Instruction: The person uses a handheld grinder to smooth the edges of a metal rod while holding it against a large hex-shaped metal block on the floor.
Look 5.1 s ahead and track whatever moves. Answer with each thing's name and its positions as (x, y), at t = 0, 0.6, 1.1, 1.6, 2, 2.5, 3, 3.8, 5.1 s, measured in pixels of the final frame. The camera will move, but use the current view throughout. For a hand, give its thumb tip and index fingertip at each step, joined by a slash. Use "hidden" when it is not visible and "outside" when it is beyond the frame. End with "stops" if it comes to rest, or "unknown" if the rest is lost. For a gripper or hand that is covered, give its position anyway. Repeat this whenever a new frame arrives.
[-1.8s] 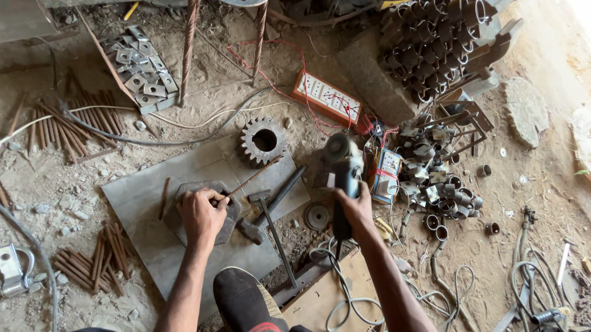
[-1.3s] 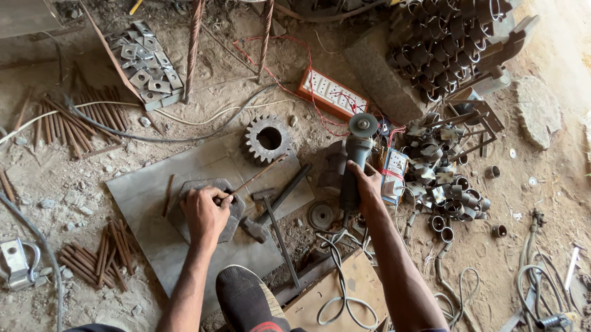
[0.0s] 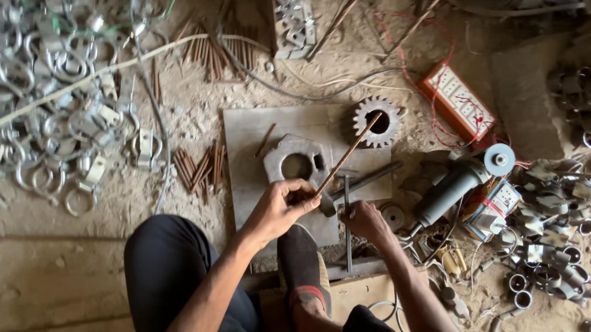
long rusty metal rod: (344, 159) (329, 155) (329, 155) (329, 157) (320, 163) (318, 163) (316, 155) (324, 158) (322, 158)
T-shaped metal tool with tube head: (348, 218) (401, 155) (400, 157) (400, 158) (368, 170) (357, 179) (354, 172) (363, 184) (354, 187)
left hand: (321, 204)/(319, 201) (298, 182)/(296, 175) (295, 179)/(293, 173) (295, 182)/(293, 177) (296, 180)/(292, 176) (294, 182)/(291, 177) (292, 176)/(292, 174) (297, 176)/(288, 171) (298, 172)/(288, 168)
right hand: (339, 215)/(346, 217) (412, 180)/(403, 182) (414, 179)/(406, 183) (412, 179)/(403, 182) (387, 192)/(378, 190) (369, 197)/(362, 197) (365, 191)/(357, 188) (367, 205)/(363, 196) (358, 213)/(360, 201)

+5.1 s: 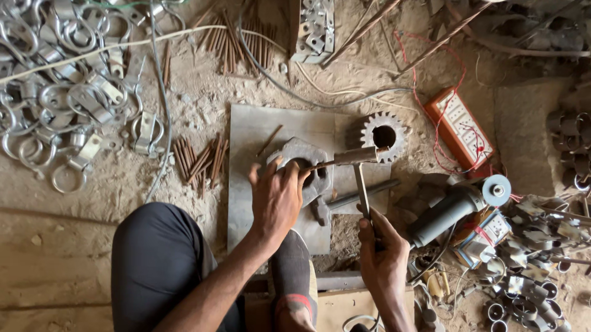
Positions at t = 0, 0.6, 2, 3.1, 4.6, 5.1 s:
angle grinder: (454, 208) (454, 208) (454, 208) (462, 208) (346, 203) (351, 199)
long rusty metal rod: (331, 163) (332, 166) (312, 163) (333, 166) (304, 177) (304, 177)
T-shaped metal tool with tube head: (364, 196) (366, 197) (382, 197) (338, 232) stops
left hand: (305, 174)/(295, 168) (305, 179)/(295, 166) (284, 182)/(287, 162) (329, 191)/(328, 175) (338, 266)/(341, 199) (341, 273)/(345, 201)
right hand: (362, 223)/(364, 211) (368, 222)/(365, 207) (377, 215)/(369, 211) (423, 209)/(433, 214) (327, 230)/(385, 196) (329, 231)/(394, 193)

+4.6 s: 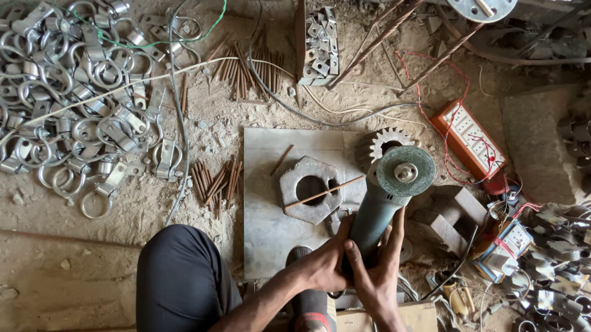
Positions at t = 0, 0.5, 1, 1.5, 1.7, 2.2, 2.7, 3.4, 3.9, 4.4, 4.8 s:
angle grinder: (379, 207) (382, 209) (406, 218) (415, 206) (402, 198) (380, 195) stops
long rusty metal rod: (324, 193) (324, 193) (324, 189) (350, 181) (347, 178) (337, 182) stops
left hand: (363, 279)/(359, 212) (366, 286)/(364, 214) (308, 205)/(304, 191) (325, 190)/(325, 193) (328, 185)/(328, 188) (325, 182)/(328, 182) stops
right hand: (349, 243)/(403, 207) (351, 244)/(411, 204) (386, 244)/(408, 226) (401, 234)/(430, 214) (398, 231)/(423, 202) (385, 229)/(404, 196) stops

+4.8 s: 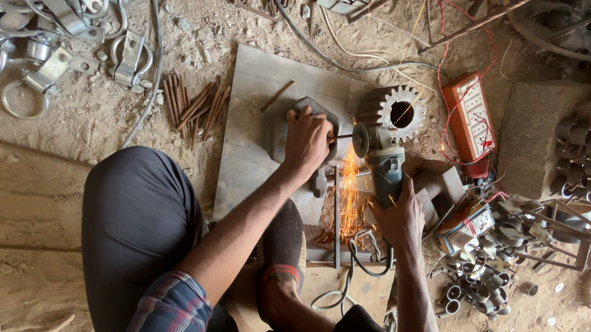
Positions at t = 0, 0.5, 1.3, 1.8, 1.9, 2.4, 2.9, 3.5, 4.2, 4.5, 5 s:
angle grinder: (384, 168) (384, 168) (384, 169) (413, 192) (426, 200) (458, 203) (463, 208) (468, 212) (454, 197) stops
long rusty metal rod: (337, 136) (337, 138) (337, 138) (354, 134) (357, 136) (362, 136) (371, 141) (365, 136) (328, 143) (332, 142) (326, 135)
T-shaped metal tool with tube head: (337, 214) (337, 214) (337, 214) (337, 214) (337, 214) (337, 214) (337, 214) (337, 214) (337, 214) (331, 212) (334, 191)
left hand: (325, 135)/(328, 140) (326, 135)/(328, 140) (327, 136)/(328, 139) (327, 138)/(329, 138) (332, 140)/(331, 138) (335, 142)/(332, 140) (345, 148)/(344, 143) (343, 150)/(340, 143) (314, 176)/(309, 176) (315, 171)/(309, 168) (312, 165)/(307, 163)
right hand: (370, 199)/(400, 174) (370, 199)/(400, 174) (369, 200)/(400, 176) (395, 207)/(435, 195) (411, 209)/(449, 204) (448, 206)/(458, 202) (452, 211)/(464, 211) (455, 213)/(466, 215) (469, 215)/(488, 214) (345, 190)/(348, 199) (334, 198)/(334, 197)

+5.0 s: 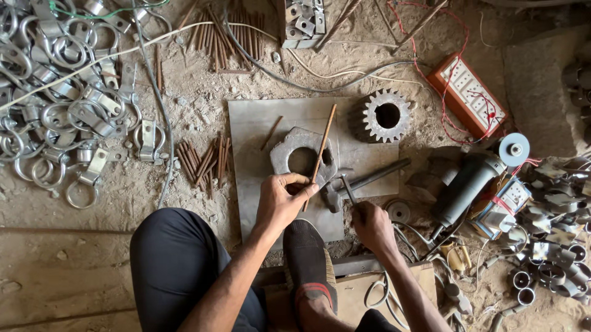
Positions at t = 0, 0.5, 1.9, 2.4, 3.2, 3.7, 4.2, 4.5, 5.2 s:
long rusty metal rod: (319, 157) (328, 159) (328, 166) (323, 169) (347, 144) (340, 143) (343, 146) (351, 145) (355, 141)
T-shaped metal tool with tube head: (355, 205) (401, 155) (378, 174) (364, 180) (394, 155) (397, 146) (396, 154) (404, 153) (394, 162)
left hand: (315, 187)/(311, 186) (301, 184)/(298, 179) (302, 189)/(299, 183) (265, 154)/(271, 152) (303, 182)/(305, 173) (303, 180)/(304, 172) (315, 163)/(316, 157) (329, 157)/(327, 147) (322, 165)/(316, 149)
right hand: (354, 211)/(355, 210) (410, 177)/(411, 167) (390, 192)/(387, 181) (375, 197)/(369, 190) (403, 173)/(402, 164) (406, 164)/(408, 157) (401, 169)/(406, 161) (411, 173)/(409, 166) (405, 184)/(396, 175)

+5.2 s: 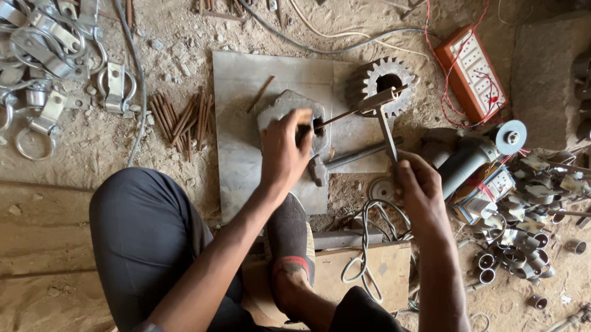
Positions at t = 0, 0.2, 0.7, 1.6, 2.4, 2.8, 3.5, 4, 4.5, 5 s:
long rusty metal rod: (351, 112) (352, 111) (338, 107) (314, 95) (284, 77) (300, 72) (331, 96) (296, 152) (286, 154) (290, 156)
T-shaped metal tool with tube head: (389, 139) (385, 142) (373, 121) (354, 113) (330, 76) (348, 82) (392, 108) (358, 133) (346, 152) (333, 176)
short thick metal pin: (303, 129) (333, 145) (364, 132) (366, 114) (296, 138) hidden hidden hidden hidden hidden
left hand: (312, 135)/(307, 117) (343, 153)/(344, 146) (381, 122)/(388, 127) (354, 94)/(365, 102) (312, 135)/(303, 137) (315, 120)/(301, 123) (312, 126)/(308, 128) (273, 178)/(272, 181) (270, 176)/(267, 169) (278, 166)/(273, 167)
right hand: (398, 164)/(390, 153) (402, 172)/(387, 154) (379, 158)/(372, 136) (403, 149)/(381, 143) (428, 64)/(391, 80) (492, 95)/(427, 95) (501, 112)/(469, 125) (438, 133)/(431, 141) (383, 153)/(385, 145) (351, 189)/(335, 198)

